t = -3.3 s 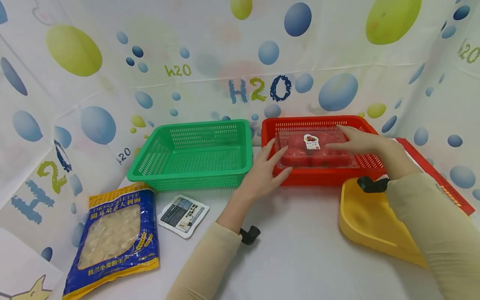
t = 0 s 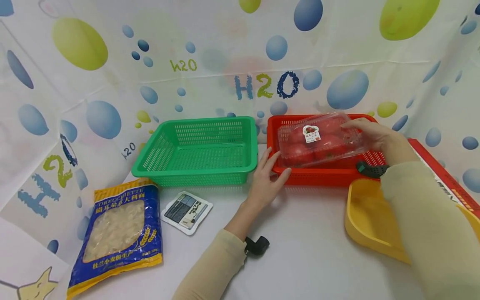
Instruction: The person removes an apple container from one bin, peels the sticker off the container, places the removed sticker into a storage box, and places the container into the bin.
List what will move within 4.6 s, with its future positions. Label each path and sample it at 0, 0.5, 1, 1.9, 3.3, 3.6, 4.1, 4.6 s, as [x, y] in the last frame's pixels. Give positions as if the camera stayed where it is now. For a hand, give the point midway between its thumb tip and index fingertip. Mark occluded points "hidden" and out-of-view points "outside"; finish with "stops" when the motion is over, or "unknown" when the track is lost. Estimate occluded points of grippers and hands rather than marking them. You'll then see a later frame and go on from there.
clear plastic container of red fruit: [320, 140] [319, 126] [310, 120] [278, 160] [272, 211] [270, 215] stops
white fruit label sticker: [311, 133] [315, 114] [306, 107] [275, 147] [273, 199] [271, 203] stops
left hand: [280, 161] [280, 165] [268, 164] [211, 164] [222, 196] stops
right hand: [332, 123] [339, 111] [336, 108] [311, 142] [308, 193] [304, 196] stops

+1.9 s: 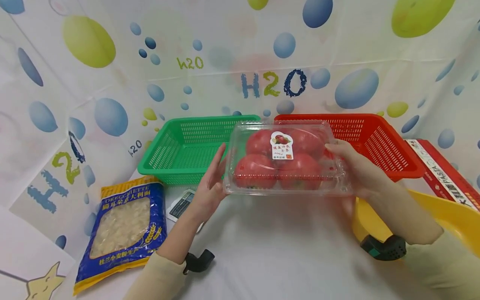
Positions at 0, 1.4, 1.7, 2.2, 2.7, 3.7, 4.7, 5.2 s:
clear plastic container of red fruit: [285, 159] [278, 211] [276, 215] stops
white fruit label sticker: [282, 146] [279, 199] [277, 203] stops
left hand: [217, 162] [228, 194] [227, 197] [229, 199] [228, 198] [240, 200] [242, 203] [243, 203]
right hand: [319, 141] [315, 193] [311, 197] [307, 196] [307, 195] [293, 182] [272, 199] [270, 200]

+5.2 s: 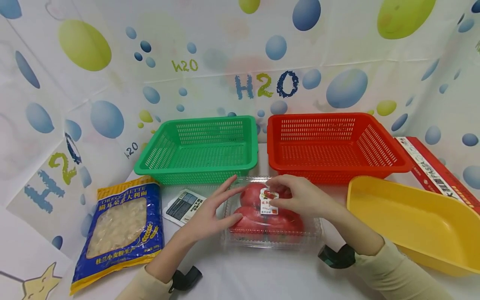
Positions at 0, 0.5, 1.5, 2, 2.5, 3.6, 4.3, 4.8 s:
white fruit label sticker: [269, 202] [269, 200] [269, 201] [269, 200] [276, 190] [347, 177] [350, 195] [352, 196]
right hand: [263, 196] [262, 196] [260, 195] [258, 193] [270, 181] [341, 167] [342, 187] [344, 187]

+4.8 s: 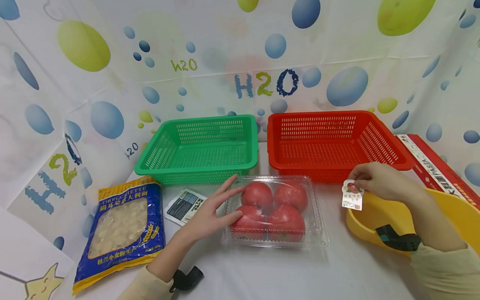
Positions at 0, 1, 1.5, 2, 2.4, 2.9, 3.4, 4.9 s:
white fruit label sticker: [353, 195] [362, 206] [358, 215] stops
right hand: [344, 186] [359, 199] [359, 191] [326, 178] [303, 182] [301, 190] [299, 197] [316, 205]

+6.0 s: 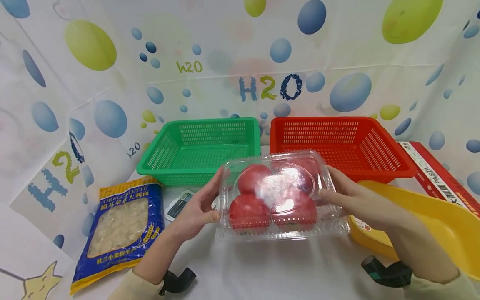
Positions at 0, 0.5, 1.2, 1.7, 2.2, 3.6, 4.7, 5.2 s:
clear plastic container of red fruit: [277, 195] [274, 189] [273, 180] [269, 163] [256, 148] [211, 136] [211, 145] [205, 149]
left hand: [216, 187] [213, 182] [208, 173] [204, 178] [197, 175] [171, 170] stops
right hand: [311, 179] [307, 172] [309, 164] [304, 149] [284, 134] [233, 122] [223, 133] [229, 131]

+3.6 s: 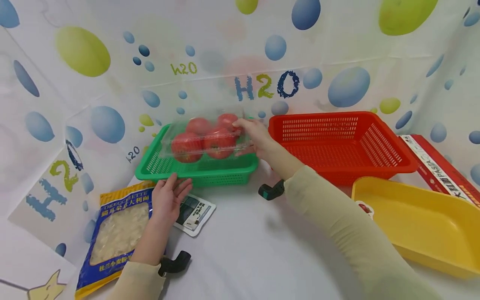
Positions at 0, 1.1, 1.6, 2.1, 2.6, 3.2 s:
clear plastic container of red fruit: [208, 138] [208, 147] [203, 151] stops
right hand: [230, 123] [220, 134] [227, 132] [226, 136] stops

